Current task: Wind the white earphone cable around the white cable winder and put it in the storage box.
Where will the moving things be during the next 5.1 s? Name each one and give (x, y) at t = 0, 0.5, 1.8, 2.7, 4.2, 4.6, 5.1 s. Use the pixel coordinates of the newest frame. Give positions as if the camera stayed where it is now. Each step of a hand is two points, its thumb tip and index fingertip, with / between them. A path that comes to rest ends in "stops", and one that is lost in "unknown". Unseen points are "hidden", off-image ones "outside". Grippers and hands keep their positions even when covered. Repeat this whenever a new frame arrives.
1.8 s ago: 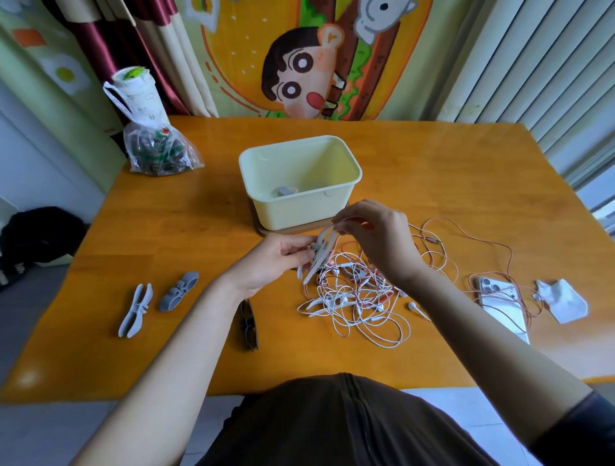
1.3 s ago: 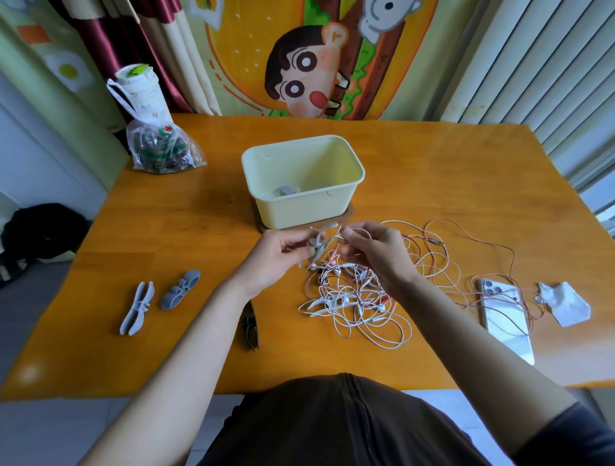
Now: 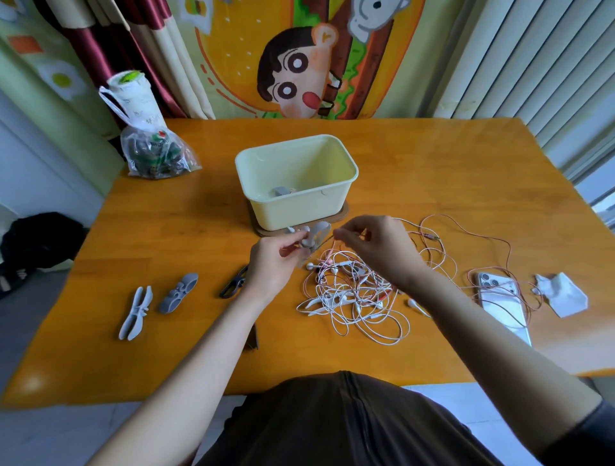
white cable winder: (315, 235) (327, 241) (331, 254) (316, 217) (336, 223) (314, 224) (326, 260)
white earphone cable: (320, 240) (330, 240) (335, 251) (320, 220) (338, 226) (320, 232) (331, 262)
left hand: (306, 248)/(305, 227) (325, 252)/(330, 225) (324, 264)/(332, 241) (315, 226)/(316, 205) (336, 233)/(345, 214) (316, 235)/(315, 217) (320, 269)/(317, 249)
right hand: (334, 230)/(336, 237) (336, 228)/(340, 239) (339, 226)/(348, 232) (333, 244)/(330, 257) (347, 243)/(347, 260) (330, 259)/(322, 268) (346, 248)/(341, 256)

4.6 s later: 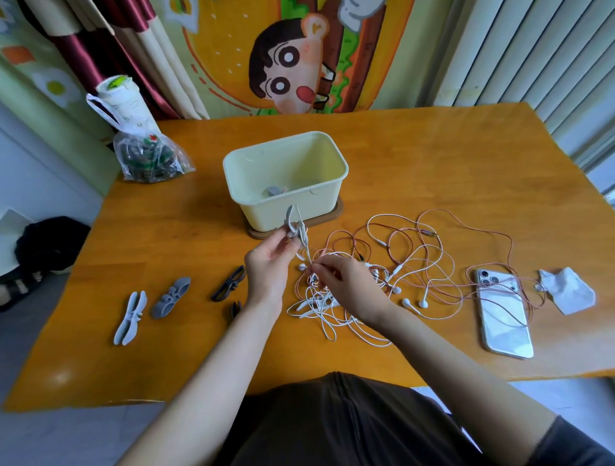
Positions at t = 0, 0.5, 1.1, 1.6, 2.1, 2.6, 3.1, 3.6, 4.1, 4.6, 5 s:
white cable winder: (297, 228) (312, 263) (323, 282) (302, 244) (293, 245) (303, 265) (321, 261) (293, 241) (286, 226) (284, 226) (302, 254)
white earphone cable: (303, 235) (317, 265) (328, 277) (306, 246) (295, 245) (310, 267) (325, 262) (299, 244) (290, 228) (287, 229) (305, 259)
left hand: (299, 238)/(297, 221) (306, 272)/(304, 252) (317, 288)/(323, 268) (299, 254)/(304, 233) (290, 246)/(288, 233) (291, 274)/(293, 254) (319, 271)/(326, 253) (290, 244)/(294, 229) (285, 235)/(285, 215) (283, 234)/(282, 216) (290, 261)/(293, 242)
right hand: (314, 263)/(306, 272) (329, 251)/(325, 260) (339, 250)/(337, 254) (330, 268)/(327, 282) (310, 275)/(309, 287) (336, 264)/(336, 274) (344, 246)/(341, 260) (317, 265)/(315, 283) (308, 272)/(310, 240) (304, 259)/(299, 271) (317, 247)/(312, 262)

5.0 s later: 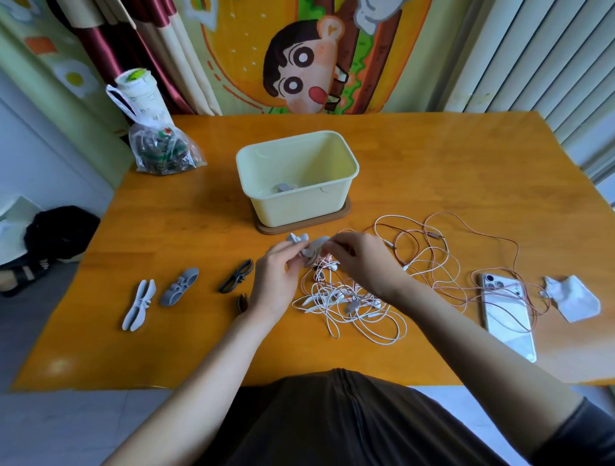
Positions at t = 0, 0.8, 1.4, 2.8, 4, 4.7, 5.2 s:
white cable winder: (311, 248) (326, 246) (304, 234) (326, 259) (320, 251) (313, 249) (312, 250)
white earphone cable: (315, 253) (329, 248) (307, 235) (329, 263) (328, 246) (322, 243) (321, 244)
left hand: (300, 254)/(303, 236) (321, 255)/(327, 235) (302, 236)/(305, 222) (322, 260)/(318, 261) (321, 249)/(320, 239) (309, 253)/(309, 233) (309, 248)/(307, 235)
right hand: (328, 241)/(322, 256) (342, 232)/(342, 241) (314, 272)/(307, 284) (330, 251)/(334, 256) (336, 252)/(337, 254) (321, 252)/(330, 256) (319, 252)/(328, 255)

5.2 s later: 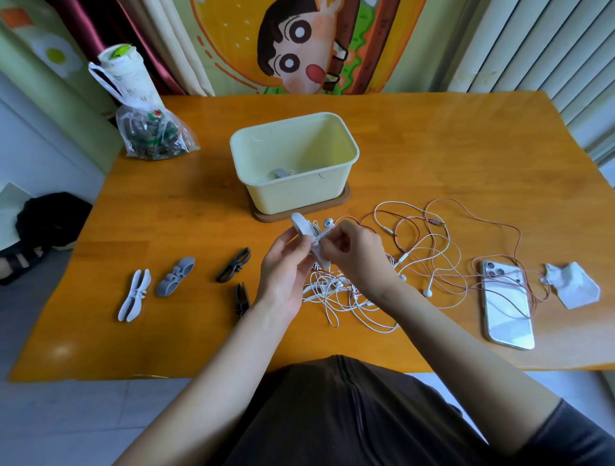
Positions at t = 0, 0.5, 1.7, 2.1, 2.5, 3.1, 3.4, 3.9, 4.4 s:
white cable winder: (310, 239) (312, 240) (309, 221) (307, 220) (309, 214) (316, 212) (310, 213) (313, 215) (311, 221)
white earphone cable: (320, 233) (320, 233) (318, 216) (315, 214) (316, 208) (311, 208) (312, 210) (312, 211) (316, 216)
left hand: (308, 238)/(306, 224) (306, 242)/(306, 220) (303, 215)/(307, 207) (303, 219)/(301, 206) (306, 217)/(311, 207) (305, 208)/(314, 200) (298, 211)/(307, 199) (305, 209)/(308, 202) (303, 212)/(307, 214)
right hand: (318, 242)/(327, 245) (322, 245)/(329, 251) (320, 227)/(319, 235) (319, 219)/(318, 223) (310, 215)/(303, 211) (315, 222)/(310, 215) (313, 224)/(311, 218) (321, 212)/(323, 214) (321, 224)/(315, 220)

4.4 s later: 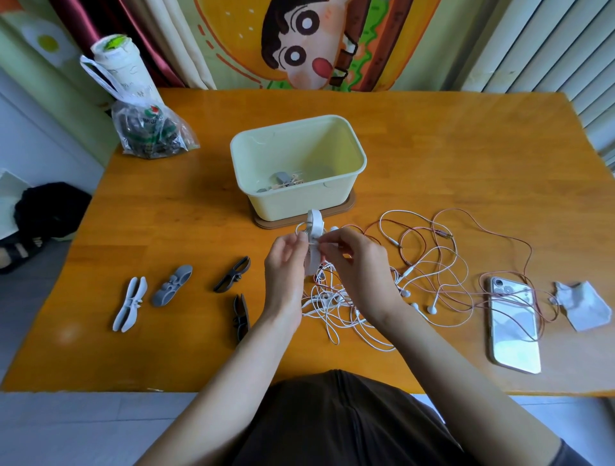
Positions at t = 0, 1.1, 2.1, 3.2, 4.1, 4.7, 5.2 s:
left hand: (305, 231)/(310, 233) (300, 239)/(296, 245) (300, 238)/(296, 246) (302, 242)/(300, 238) (306, 234)/(305, 239) (300, 236)/(306, 237) (304, 237)/(301, 246)
right hand: (324, 245)/(318, 241) (337, 229)/(331, 242) (323, 245)/(324, 247) (337, 238)/(340, 216) (325, 228)/(320, 234) (328, 234)/(325, 236) (318, 252)/(310, 264)

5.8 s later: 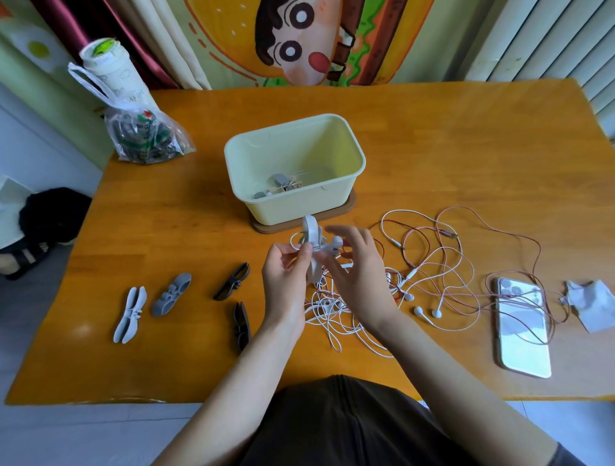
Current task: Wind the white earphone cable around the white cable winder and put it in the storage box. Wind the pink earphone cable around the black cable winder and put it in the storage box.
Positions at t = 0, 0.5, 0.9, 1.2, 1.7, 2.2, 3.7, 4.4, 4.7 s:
white cable winder: (312, 247) (302, 228) (288, 194) (290, 144) (271, 179) (273, 185) stops
white earphone cable: (323, 245) (313, 227) (299, 199) (299, 147) (275, 178) stops
pink earphone cable: (332, 278) (332, 278) (332, 278) (332, 278) (332, 278) (332, 278) (322, 261) (310, 268) (299, 258)
left hand: (308, 243)/(305, 248) (294, 229)/(288, 225) (281, 199)/(276, 198) (262, 190)/(253, 173) (260, 203)/(259, 201) (258, 204)/(258, 197) (315, 288)/(320, 274) (295, 259)/(307, 269) (288, 231)/(302, 241)
right hand: (316, 252)/(323, 228) (306, 246)/(331, 222) (289, 218)/(289, 225) (294, 163)/(299, 170) (278, 187)/(287, 188) (279, 175)/(292, 178) (335, 259)/(327, 248) (318, 273)/(321, 265) (311, 265)/(304, 238)

